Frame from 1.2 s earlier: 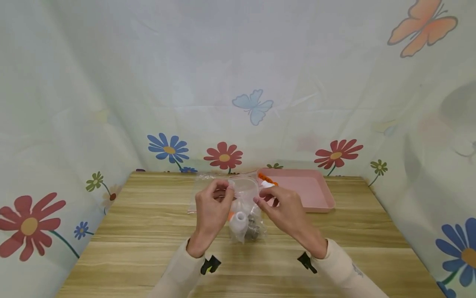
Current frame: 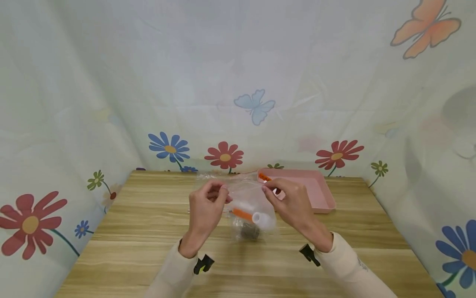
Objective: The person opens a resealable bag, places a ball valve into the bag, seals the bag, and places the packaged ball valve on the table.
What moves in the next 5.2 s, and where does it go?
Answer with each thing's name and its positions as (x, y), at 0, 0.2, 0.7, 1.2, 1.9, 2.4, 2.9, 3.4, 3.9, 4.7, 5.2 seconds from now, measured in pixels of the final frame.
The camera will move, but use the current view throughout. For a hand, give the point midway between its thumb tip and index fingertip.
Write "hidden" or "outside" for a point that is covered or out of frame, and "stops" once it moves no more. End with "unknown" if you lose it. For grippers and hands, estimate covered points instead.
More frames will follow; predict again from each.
clear resealable bag containing a white ball valve with orange handle: (251, 207) (254, 206) (255, 210) (253, 212) (254, 214) stops
left hand: (232, 186) (234, 185) (254, 183) (259, 187) (259, 191) (261, 193) (255, 194) (255, 196) (255, 197) (256, 199) (252, 200)
right hand: (266, 188) (269, 187) (266, 187) (264, 188) (264, 190) (263, 193) (264, 193) (264, 194) stops

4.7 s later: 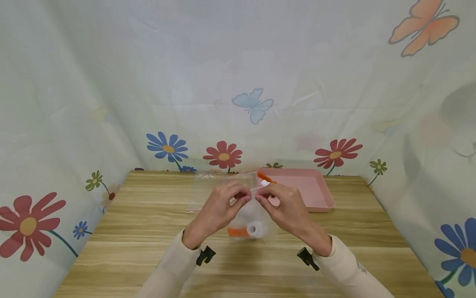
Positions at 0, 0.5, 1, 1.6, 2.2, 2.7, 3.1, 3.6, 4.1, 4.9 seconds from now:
left hand: (254, 199) (250, 199) (250, 201) (245, 200) (247, 200) (248, 201) (244, 203) (241, 201) stops
right hand: (260, 197) (262, 196) (262, 196) (264, 196) (262, 196) (262, 197) (265, 194) (265, 194) (267, 194) (270, 194)

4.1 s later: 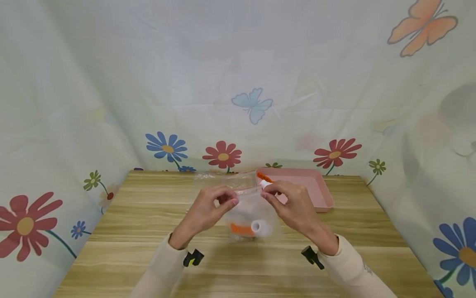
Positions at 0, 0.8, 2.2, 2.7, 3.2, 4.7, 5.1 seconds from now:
left hand: (241, 201) (238, 203) (231, 206) (232, 203) (232, 201) (241, 203) (245, 201)

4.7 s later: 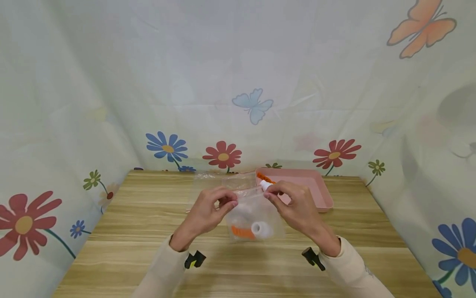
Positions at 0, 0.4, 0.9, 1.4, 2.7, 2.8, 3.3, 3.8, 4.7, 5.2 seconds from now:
left hand: (241, 203) (245, 202) (246, 202) (248, 203) (235, 206) (234, 207) (231, 202) (238, 206) (242, 204) (247, 204)
right hand: (268, 195) (268, 196) (268, 196) (267, 197) (274, 192) (274, 192) stops

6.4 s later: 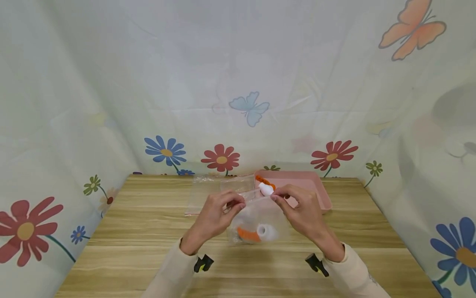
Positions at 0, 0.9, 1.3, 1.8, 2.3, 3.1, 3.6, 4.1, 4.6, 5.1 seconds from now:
clear resealable bag containing a white ball valve with orange handle: (257, 220) (256, 216) (264, 216) (282, 222) (290, 229) (286, 228) (283, 223) (280, 219) stops
left hand: (249, 205) (241, 198) (252, 197) (268, 205) (274, 213) (270, 207) (265, 196) (263, 193) (260, 194) (259, 187)
right hand: (275, 197) (288, 197) (297, 197) (313, 202) (319, 209) (311, 203) (303, 192) (297, 187) (294, 188) (294, 179)

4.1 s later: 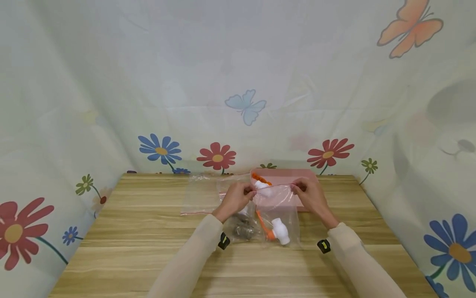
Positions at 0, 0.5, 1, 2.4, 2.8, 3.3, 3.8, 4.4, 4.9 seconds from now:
left hand: (260, 192) (256, 193) (256, 186) (223, 192) (217, 199) (214, 206) (213, 209) (207, 209) (208, 197)
right hand: (294, 185) (290, 186) (290, 178) (264, 187) (259, 195) (255, 202) (255, 205) stops

